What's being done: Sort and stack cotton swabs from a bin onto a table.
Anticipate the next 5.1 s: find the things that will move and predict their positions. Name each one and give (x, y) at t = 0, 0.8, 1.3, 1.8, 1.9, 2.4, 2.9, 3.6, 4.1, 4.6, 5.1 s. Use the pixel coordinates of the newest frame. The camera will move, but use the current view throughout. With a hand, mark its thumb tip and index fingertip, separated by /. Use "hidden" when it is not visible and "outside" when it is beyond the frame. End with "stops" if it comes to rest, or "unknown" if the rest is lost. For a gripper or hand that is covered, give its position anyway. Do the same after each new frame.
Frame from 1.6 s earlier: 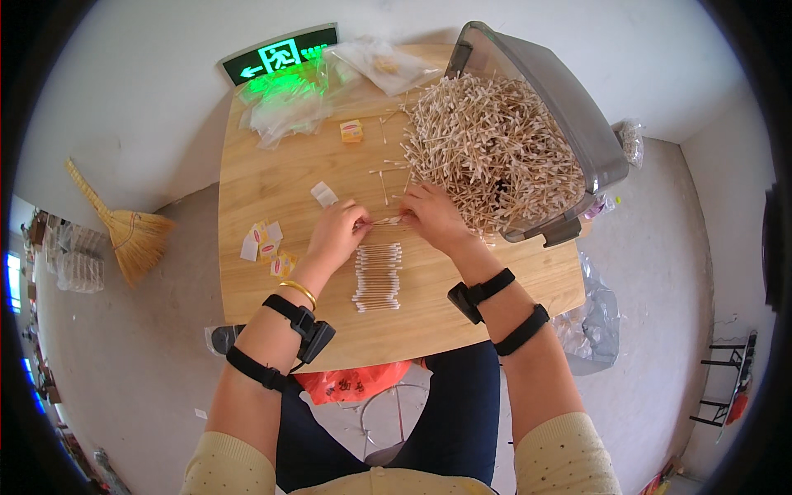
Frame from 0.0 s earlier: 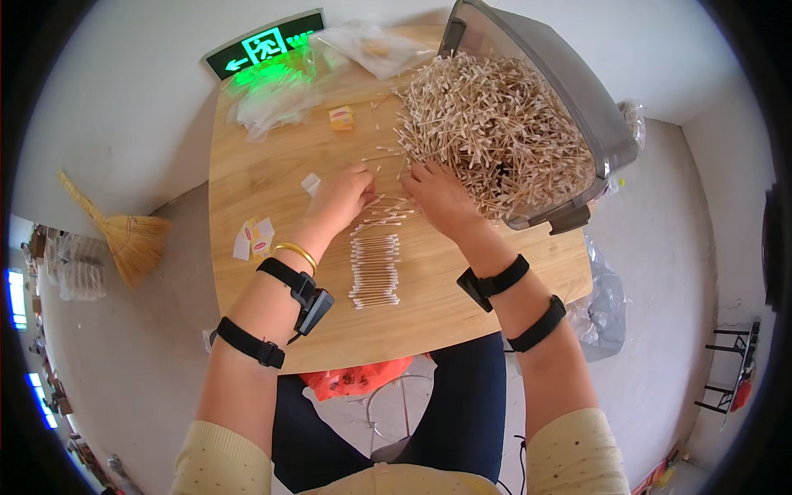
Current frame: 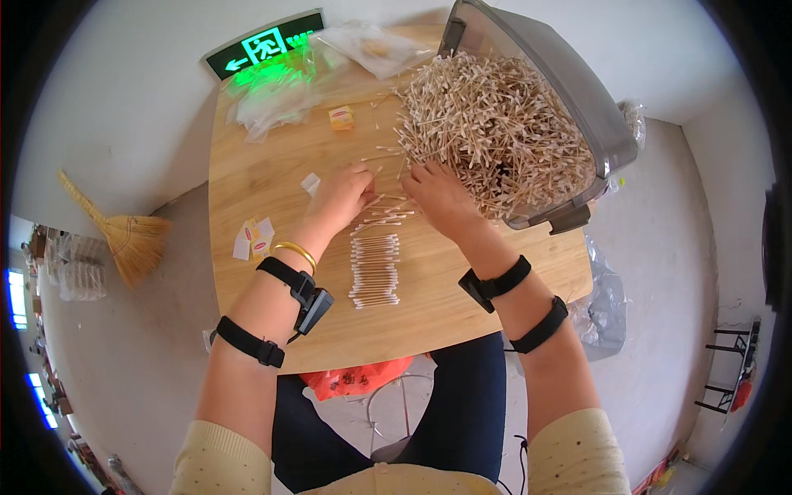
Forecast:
row of cotton swabs: (375, 269) (377, 264) (377, 260) (377, 256) (375, 256) (376, 254) (374, 257) (377, 258) (374, 259) (376, 251) (380, 249)
left hand: (366, 194)/(367, 189) (373, 241)/(367, 208) (382, 249)/(365, 204) (392, 248)/(377, 196) (396, 243)/(377, 192) (393, 240)/(376, 188) (387, 269)/(375, 215) (395, 262)/(379, 207) (391, 276)/(382, 221) (364, 211)/(345, 183) (375, 201)/(362, 171)
right hand: (420, 195)/(409, 186) (396, 190)/(393, 188) (407, 218)/(408, 211) (418, 214)/(418, 209) (421, 221)/(423, 215) (414, 227)/(417, 225) (403, 213)/(405, 210) (417, 234)/(416, 230) (419, 234)/(416, 231) (391, 198)/(391, 180) (410, 194)/(403, 174)

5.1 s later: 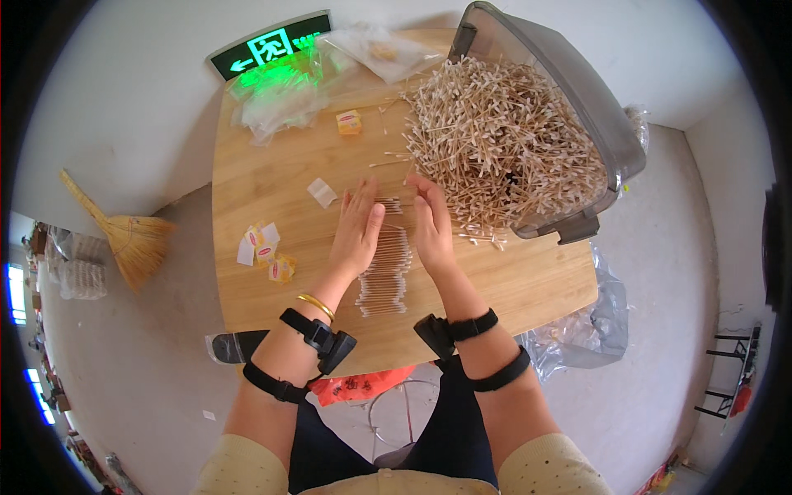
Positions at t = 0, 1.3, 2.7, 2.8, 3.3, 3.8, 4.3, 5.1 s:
right hand: (420, 201)/(412, 181) (393, 261)/(396, 226) (407, 161)/(403, 150) (405, 159)/(402, 149) (373, 180)/(376, 178) (430, 185)/(428, 181) (443, 208)/(440, 198) (433, 188)/(429, 178)

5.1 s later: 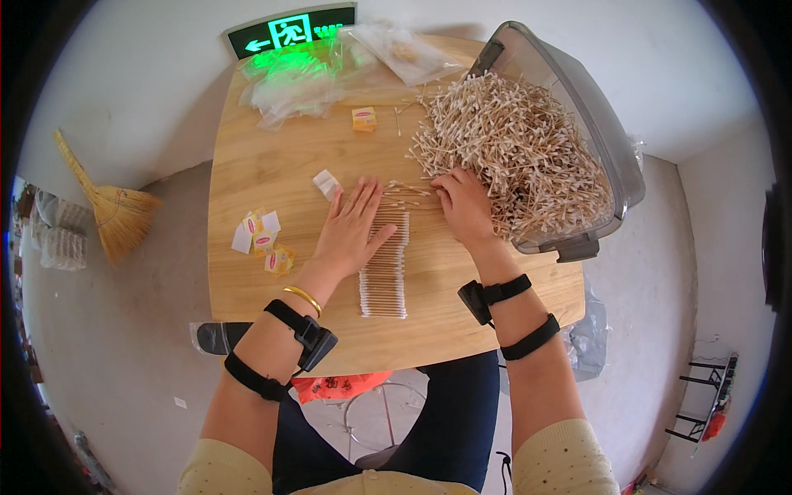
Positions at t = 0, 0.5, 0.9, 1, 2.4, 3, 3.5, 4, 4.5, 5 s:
left hand: (395, 227)/(378, 184) (392, 233)/(378, 191) (391, 232)/(381, 187) (387, 222)/(375, 179) (371, 202)/(357, 168) (395, 221)/(384, 173) (373, 212)/(368, 179) (360, 200)/(359, 196) (366, 219)/(390, 200) (368, 223)/(384, 201)
right hand: (437, 194)/(434, 185) (423, 187)/(424, 184) (394, 178)/(394, 175) (408, 181)/(405, 176) (390, 177)/(389, 174) (417, 189)/(413, 182) (411, 195)/(414, 190) (410, 199)/(412, 194) (416, 189)/(416, 185) (409, 196)/(412, 190)

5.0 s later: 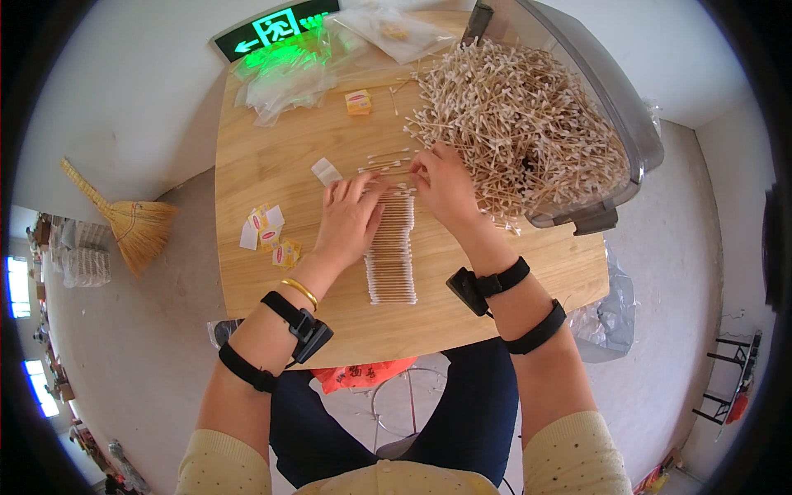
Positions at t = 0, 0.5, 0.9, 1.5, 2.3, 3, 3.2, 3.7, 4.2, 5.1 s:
left hand: (375, 207)/(389, 184) (372, 181)/(375, 180) (377, 185)/(376, 182) (384, 187)/(391, 163) (403, 186)/(381, 148) (417, 198)/(391, 157) (418, 196)/(388, 154) stops
right hand: (415, 176)/(417, 170) (420, 184)/(421, 177) (405, 183)/(407, 180) (441, 168)/(438, 158) (400, 153)/(398, 147) (411, 143)/(425, 133) (412, 154)/(413, 149) (356, 141)/(359, 139) (388, 117)/(384, 110) (406, 145)/(405, 142)

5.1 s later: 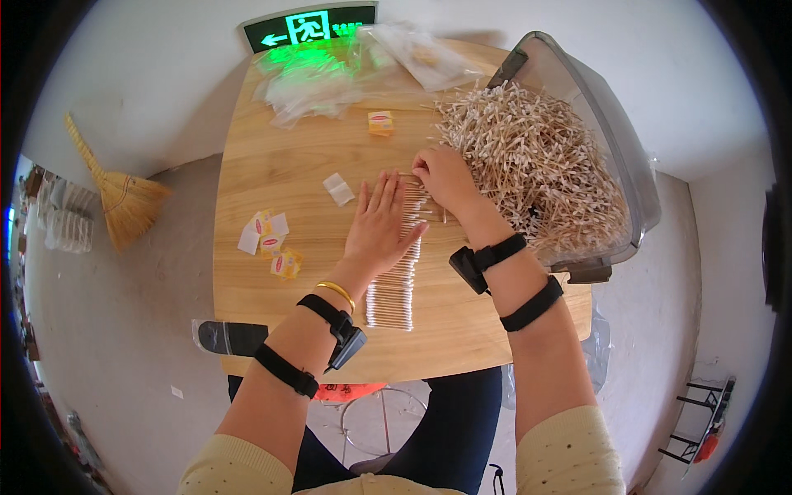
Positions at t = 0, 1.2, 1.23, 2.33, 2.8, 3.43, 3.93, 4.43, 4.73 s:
left hand: (426, 224)/(401, 176) (428, 201)/(414, 159) (426, 204)/(413, 162) (409, 208)/(398, 164) (396, 183)/(397, 161) (395, 171)/(396, 168) (418, 219)/(406, 170) (388, 186)/(379, 148) (371, 205)/(378, 174)
right hand: (418, 173)/(418, 169) (438, 185)/(436, 178) (441, 185)/(439, 178) (449, 180)/(442, 167) (449, 179)/(443, 171) (431, 199)/(417, 189) (442, 191)/(433, 177) (431, 184)/(423, 171) (412, 172)/(402, 160)

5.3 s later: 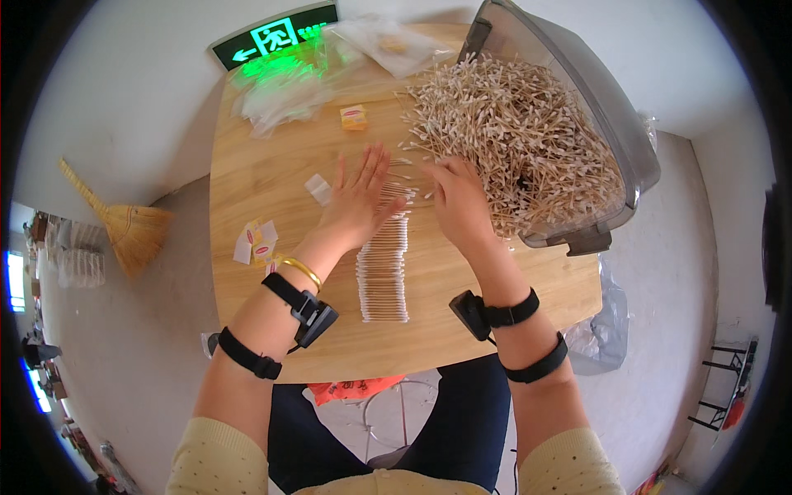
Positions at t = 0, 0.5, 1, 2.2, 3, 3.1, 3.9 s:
left hand: (403, 202)/(385, 155) (401, 253)/(384, 202) (406, 252)/(386, 201) (371, 161)/(357, 143) (395, 177)/(388, 144) (395, 177)/(388, 144) (409, 185)/(389, 140)
right hand: (438, 188)/(426, 171) (417, 210)/(415, 199) (430, 221)/(427, 212) (412, 161)/(412, 150) (439, 163)/(427, 156) (444, 167)/(431, 160) (445, 225)/(434, 229)

